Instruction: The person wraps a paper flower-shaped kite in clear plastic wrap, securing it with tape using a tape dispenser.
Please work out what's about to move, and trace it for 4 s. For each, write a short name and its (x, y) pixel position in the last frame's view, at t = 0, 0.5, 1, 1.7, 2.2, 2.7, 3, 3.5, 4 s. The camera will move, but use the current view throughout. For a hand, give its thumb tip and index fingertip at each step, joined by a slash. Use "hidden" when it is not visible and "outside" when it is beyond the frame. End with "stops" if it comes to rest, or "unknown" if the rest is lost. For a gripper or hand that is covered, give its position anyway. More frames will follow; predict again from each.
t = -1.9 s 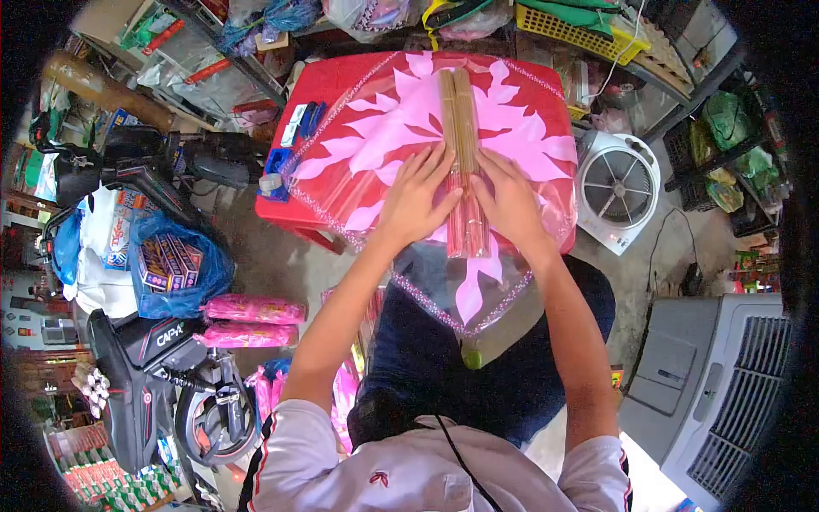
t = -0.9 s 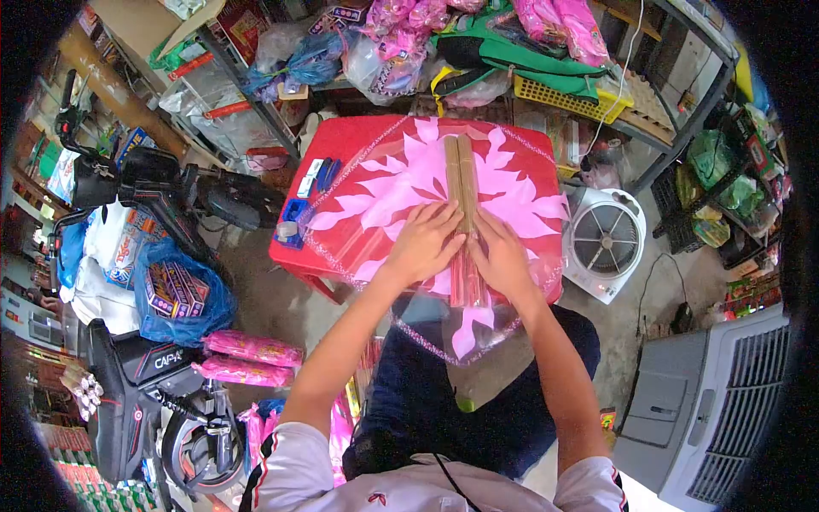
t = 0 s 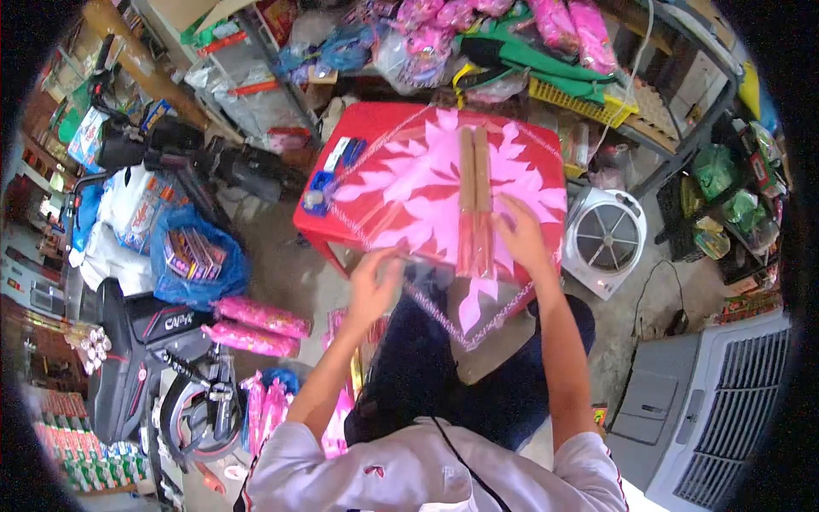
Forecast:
long blue box with dragon print: hidden hidden hidden hidden hidden (170, 248) (180, 249) (258, 209) (488, 213)
left hand: (396, 264)/(394, 250) (323, 417)/(324, 421) (319, 406)/(315, 409) (184, 252)/(172, 270) (179, 262)/(170, 277) (175, 258)/(166, 272) (168, 276)/(154, 281) (160, 277)/(148, 258) (403, 259)/(390, 241)
right hand: (495, 217)/(501, 197) (501, 213)/(500, 198) (514, 208)/(512, 197) (529, 209)/(528, 201) (527, 206)/(525, 199) (529, 204)/(527, 199) (528, 205)/(526, 199) (517, 212)/(515, 203) (579, 193)/(546, 189)

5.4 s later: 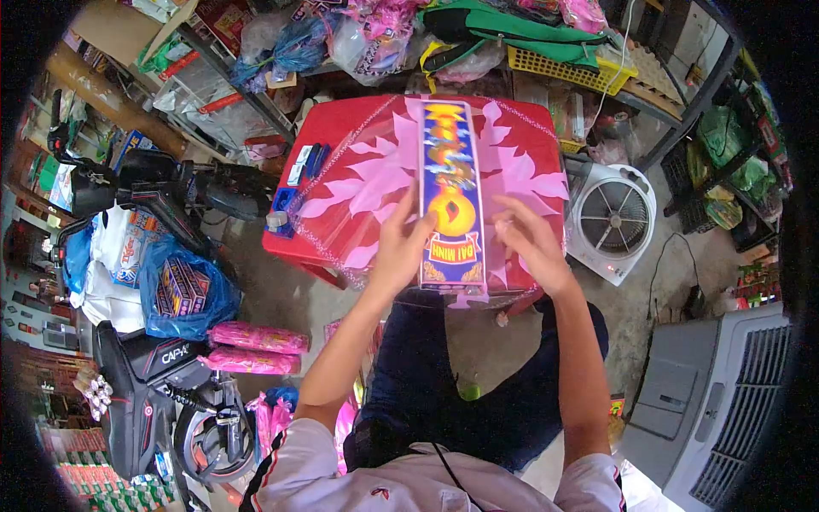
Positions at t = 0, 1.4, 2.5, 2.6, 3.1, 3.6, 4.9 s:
left hand: (433, 213)/(417, 179) (445, 227)/(437, 199) (447, 225)/(439, 199) (447, 226)/(440, 201) (443, 223)/(431, 198) (395, 312)/(396, 297) (449, 256)/(453, 231)
right hand: (495, 228)/(492, 203) (474, 241)/(482, 213) (468, 240)/(479, 201) (468, 240)/(480, 201) (471, 236)/(481, 208) (515, 326)/(539, 309) (466, 300)/(459, 305)

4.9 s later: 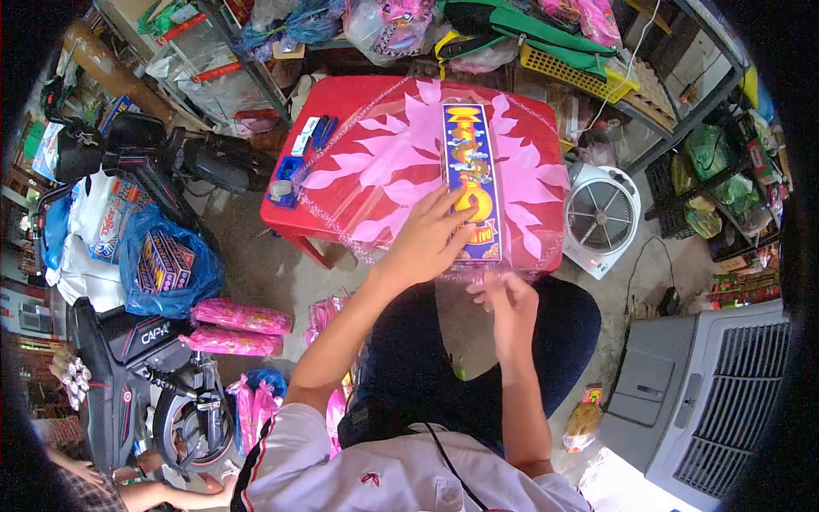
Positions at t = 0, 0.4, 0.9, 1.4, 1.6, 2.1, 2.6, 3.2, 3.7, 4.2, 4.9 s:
left hand: (468, 232)/(471, 209) (474, 238)/(472, 212) (463, 230)/(475, 198) (462, 230)/(474, 201) (465, 229)/(474, 200) (457, 232)/(476, 206) (483, 244)/(476, 207) (496, 260)/(479, 209) (498, 263)/(484, 209) (498, 264)/(482, 210) (503, 258)/(482, 211)
right hand: (486, 273)/(478, 279) (484, 237)/(476, 244) (490, 231)/(477, 222) (489, 245)/(478, 227) (492, 247)/(476, 226) (495, 244)/(477, 225) (559, 271)/(556, 263) (497, 277)/(492, 272) (499, 271)/(491, 270) (498, 268)/(493, 266) (501, 264)/(497, 271)

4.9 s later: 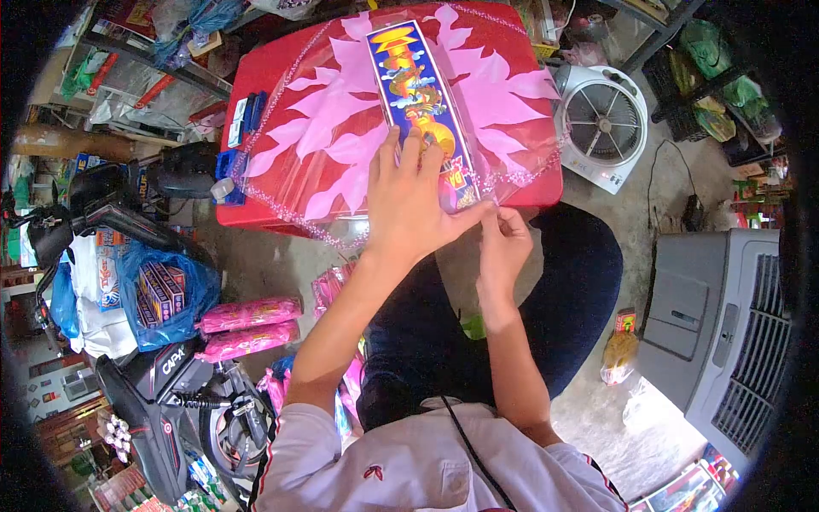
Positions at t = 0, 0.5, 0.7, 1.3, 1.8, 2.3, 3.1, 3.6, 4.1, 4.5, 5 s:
clear plastic wrap with pink leaf pattern: (384, 118) (383, 119) (383, 119) (382, 120) (382, 121) (381, 122) (375, 127) (372, 131) (373, 126) stops
long blue box with dragon print: (420, 109) (420, 108) (417, 108) (417, 109) (417, 110) (418, 112) (415, 117) (414, 119) (415, 116) (423, 115) (424, 125)
left hand: (481, 203)/(438, 150) (482, 203)/(438, 147) (476, 193)/(440, 147) (482, 195)/(442, 143) (472, 183)/(441, 146) (473, 180)/(441, 146) (477, 176)/(438, 150) (466, 165)/(436, 147) (460, 150)/(430, 145) (450, 113)/(420, 122) (462, 83)/(424, 98)
right hand: (486, 206)/(483, 215) (490, 199)/(488, 199) (487, 195)/(486, 192) (494, 193)/(487, 192) (495, 194)/(493, 187) (496, 203)/(484, 190) (487, 215)/(474, 194) (483, 213)/(469, 191) (471, 201)/(471, 193) (475, 205)/(467, 190) (478, 210)/(459, 194)

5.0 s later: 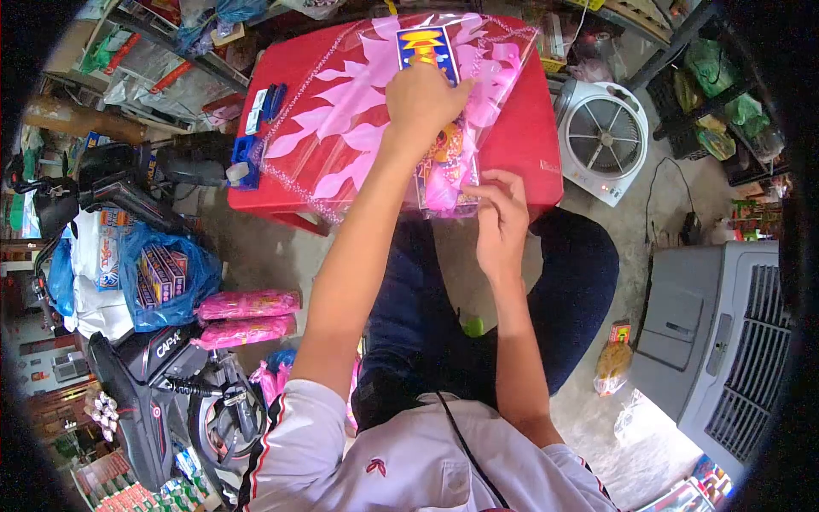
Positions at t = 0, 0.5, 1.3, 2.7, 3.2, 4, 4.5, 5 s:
clear plastic wrap with pink leaf pattern: (388, 118) (392, 113) (399, 115) (387, 105) (380, 103) (380, 110) (383, 102) (390, 104)
long blue box with dragon print: (439, 122) (439, 117) (439, 116) (431, 110) stops
left hand: (475, 87)/(439, 99) (467, 103)/(447, 104) (371, 97)/(372, 93) (297, 75)/(307, 83) (306, 79)/(296, 82) (392, 171)/(384, 176) (401, 95)/(385, 106) (426, 53)/(393, 87)
right hand: (484, 203)/(467, 187) (482, 201)/(468, 188) (482, 202)/(468, 186) (458, 205)/(454, 186) (453, 203)/(449, 186) (448, 207)/(444, 187) (444, 206)/(441, 187) (442, 203)/(440, 188)

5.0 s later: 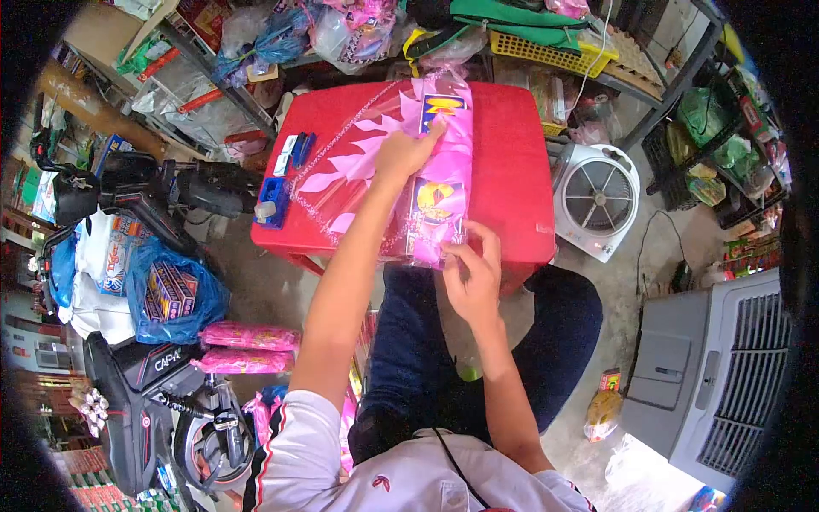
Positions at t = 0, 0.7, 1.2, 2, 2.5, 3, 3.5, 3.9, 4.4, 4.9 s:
left hand: (446, 125)/(413, 151) (422, 124)/(418, 152) (450, 146)/(430, 162) (421, 191)/(412, 189) (424, 208)/(419, 203) (415, 171)/(382, 157) (420, 139)/(415, 157) (424, 135)/(415, 151) (428, 139)/(426, 157) (435, 140)/(434, 156)
right hand: (451, 259)/(450, 246) (446, 259)/(446, 246) (437, 264)/(434, 245) (433, 267)/(427, 242) (448, 269)/(447, 251) (428, 277)/(453, 251) (423, 264)/(450, 250) stops

